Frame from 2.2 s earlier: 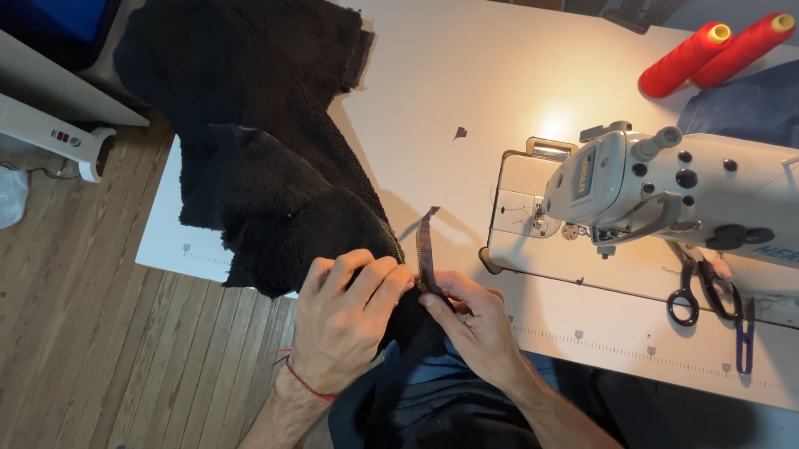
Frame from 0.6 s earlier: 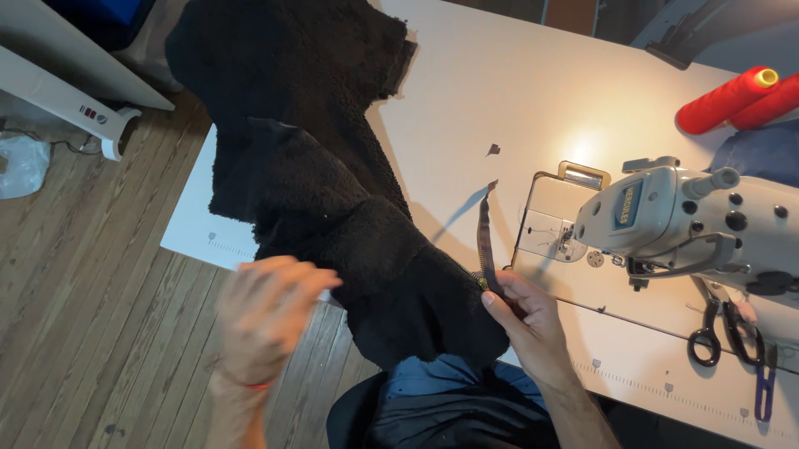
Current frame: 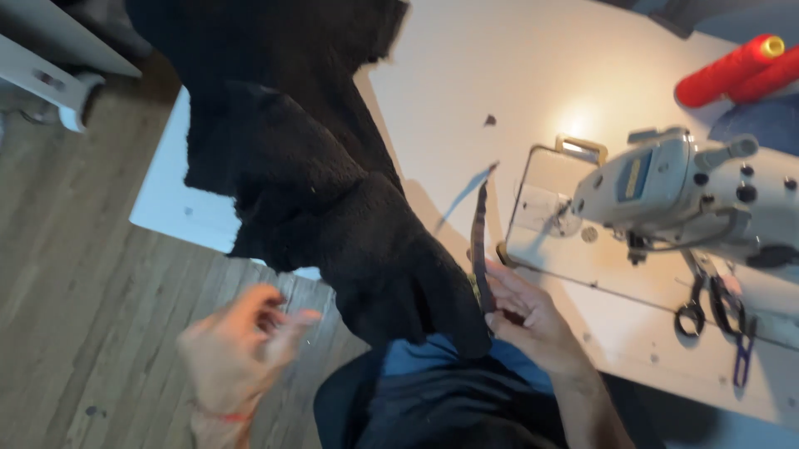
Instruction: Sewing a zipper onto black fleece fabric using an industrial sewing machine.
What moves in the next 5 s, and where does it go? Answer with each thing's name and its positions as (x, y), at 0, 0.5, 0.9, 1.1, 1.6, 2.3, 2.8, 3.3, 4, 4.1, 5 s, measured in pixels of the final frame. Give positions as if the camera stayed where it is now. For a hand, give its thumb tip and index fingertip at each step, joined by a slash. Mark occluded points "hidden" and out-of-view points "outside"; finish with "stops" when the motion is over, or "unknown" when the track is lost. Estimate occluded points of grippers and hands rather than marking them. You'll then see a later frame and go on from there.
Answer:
black fleece piece with zipper: (340, 212) (331, 219) (301, 221) (302, 225) (305, 206) (312, 237) (310, 236) (210, 265) outside outside (120, 109)
left hand: (307, 309)/(274, 307) (296, 267)/(279, 259) (276, 285)/(263, 267) (302, 318)/(278, 307) (368, 264)/(327, 218) (359, 385)/(353, 372) (327, 394)/(317, 384) (289, 430)/(312, 446) unknown
right hand: (488, 316)/(481, 260) (481, 294)/(475, 237) (435, 312)/(435, 247) (427, 299)/(422, 254) (443, 259)/(443, 222) (476, 262)/(490, 229) (440, 337)/(427, 307) (313, 291)/(245, 322) outside outside outside

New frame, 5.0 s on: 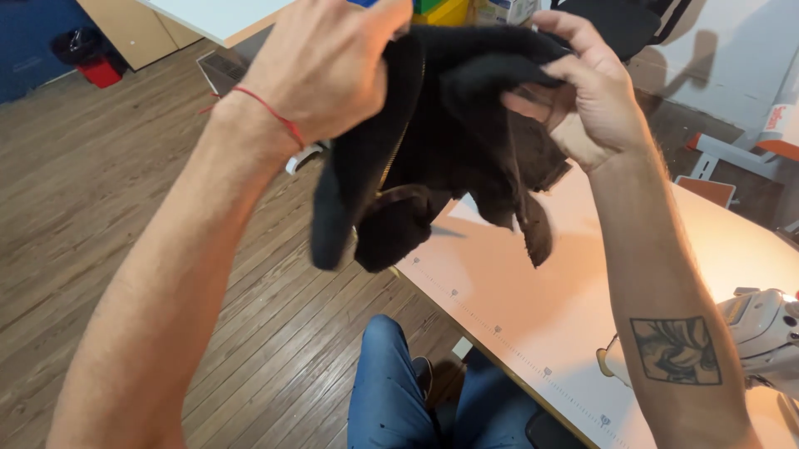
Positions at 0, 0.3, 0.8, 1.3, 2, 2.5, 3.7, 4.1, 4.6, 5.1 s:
black fleece piece with zipper: (431, 131) (452, 153) (451, 201) (411, 203) (416, 205) (427, 201) (426, 202) (423, 202) (425, 200) (414, 198)
left hand: (368, 41)/(393, 29) (400, 111)/(405, 88) (384, 168)/(395, 159) (355, 169)/(358, 167) (330, 166)/(338, 164) (397, 226)/(413, 205) (434, 267)/(429, 267) (460, 258)/(456, 256) (468, 246)/(464, 241) (456, 243)/(450, 230)
right hand: (546, 73)/(540, 17) (507, 100)/(506, 56) (474, 114)/(488, 88) (453, 219)/(456, 206) (427, 264)/(424, 262) (455, 271)/(460, 254) (485, 236)/(500, 240) (516, 223)/(522, 223) (505, 240)/(523, 218) (489, 261)/(498, 227)

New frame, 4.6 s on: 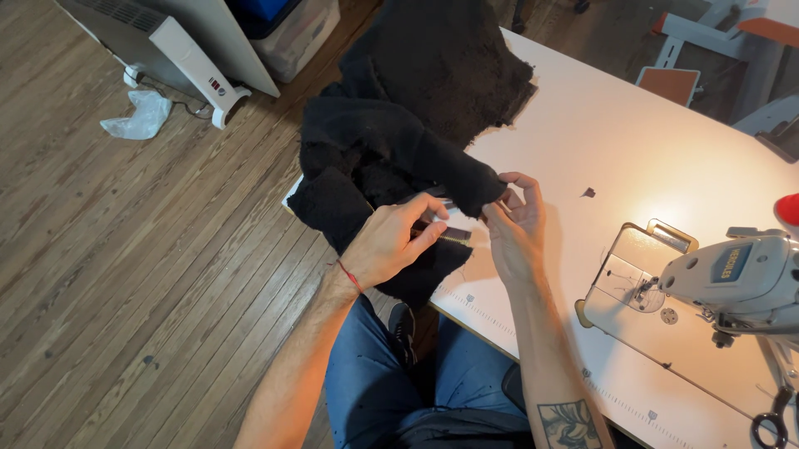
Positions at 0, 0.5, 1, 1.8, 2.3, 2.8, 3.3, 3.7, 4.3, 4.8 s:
black fleece piece with zipper: (387, 175) (374, 176) (383, 165) (383, 223) (358, 279) (358, 244) (365, 243) (374, 240) (364, 231) (356, 263)
left hand: (444, 226)/(439, 219) (431, 222)/(422, 208) (413, 223)/(409, 199) (334, 275)/(333, 228) (399, 287)/(371, 224) (415, 325)/(384, 301) (414, 315)/(408, 301) (421, 300)/(414, 286) (423, 303)/(415, 265) (382, 277)/(375, 254)
right hand: (486, 206)/(504, 177) (470, 235)/(477, 196) (438, 225)/(464, 172) (499, 166)/(557, 80) (420, 265)/(430, 189) (436, 301)/(461, 262) (447, 305)/(449, 275) (462, 275)/(454, 268) (446, 287)/(444, 250) (419, 296)/(424, 239)

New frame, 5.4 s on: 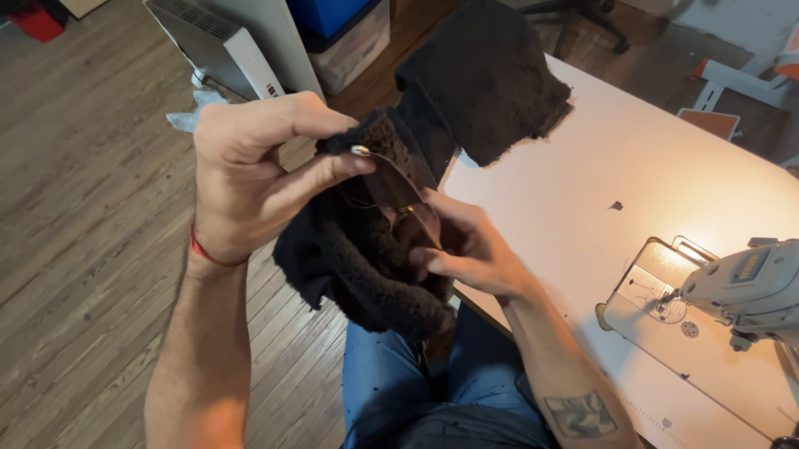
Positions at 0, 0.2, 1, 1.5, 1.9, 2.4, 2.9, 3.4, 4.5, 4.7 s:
black fleece piece with zipper: (368, 237) (362, 242) (216, 264) (188, 321) (99, 367) (160, 364) (203, 362) (267, 378) (276, 383) (266, 386)
left hand: (365, 158)/(360, 139) (358, 156)/(349, 142) (40, 203)/(39, 189) outside outside outside (45, 326)/(52, 339) (120, 372)/(143, 369) (155, 412)/(160, 399) (156, 427)/(156, 424)
right hand: (408, 263)/(397, 214) (391, 274)/(384, 234) (261, 323)/(261, 309) (237, 233)/(234, 222) (185, 295)/(157, 263) (272, 286)/(263, 245) (313, 362)/(320, 330) (358, 315)/(365, 302) (371, 320)/(369, 309) (359, 334)/(362, 317)

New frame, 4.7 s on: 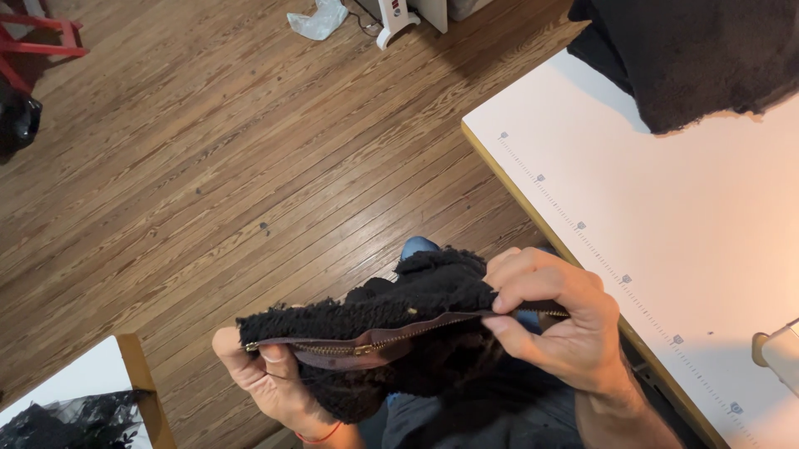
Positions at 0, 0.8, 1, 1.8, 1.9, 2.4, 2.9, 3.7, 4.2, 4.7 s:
black fleece piece with zipper: (381, 337) (385, 325) (378, 320) (448, 339) (453, 346) (492, 345) (510, 351) (506, 347) (545, 360) outside
left hand: (270, 342)/(266, 337) (285, 297)/(272, 290) (283, 280)/(279, 281) (458, 288)/(449, 275) (474, 292)/(467, 278) (510, 305)/(529, 279) (539, 308)/(544, 271) (558, 306)/(565, 289) (640, 341)/(645, 314) outside
right hand: (490, 314)/(505, 299) (474, 314)/(448, 281) (472, 322)/(469, 286) (472, 327)/(482, 283) (486, 320)/(496, 290) (556, 313)/(555, 314) (580, 321)/(580, 315) (550, 326)/(582, 304) (600, 355)/(623, 352) outside

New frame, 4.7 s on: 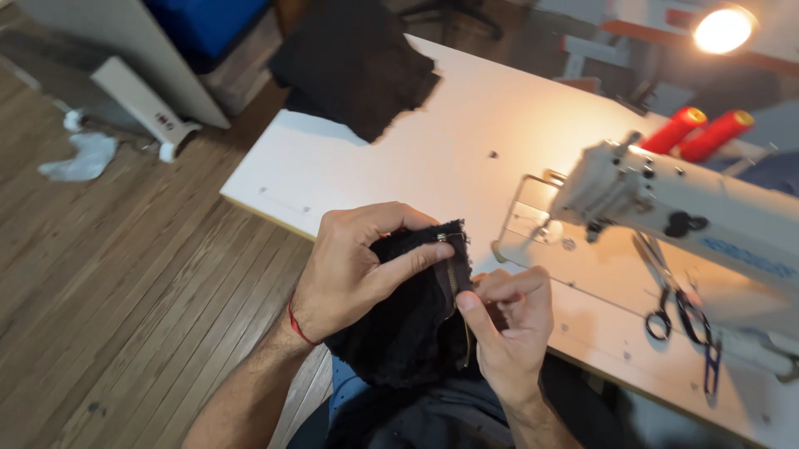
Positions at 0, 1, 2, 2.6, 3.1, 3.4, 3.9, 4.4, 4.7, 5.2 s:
black fleece piece with zipper: (406, 312) (498, 300) (495, 275) (495, 282) (496, 292) (500, 300) (494, 289) (487, 289) (491, 294) (499, 295)
left hand: (443, 254)/(440, 235) (550, 252)/(544, 236) (546, 225)/(542, 219) (542, 228)/(536, 221) (542, 251)/(537, 245) (540, 254)/(534, 255) (529, 227)/(552, 217) (555, 197)/(557, 207) (525, 221)/(543, 204) (521, 274)/(542, 252)
right hand: (461, 297)/(486, 301) (538, 287)/(546, 273) (541, 291)/(546, 279) (535, 290)/(545, 283) (539, 299)/(547, 285) (540, 304)/(547, 286) (540, 307)/(546, 288) stops

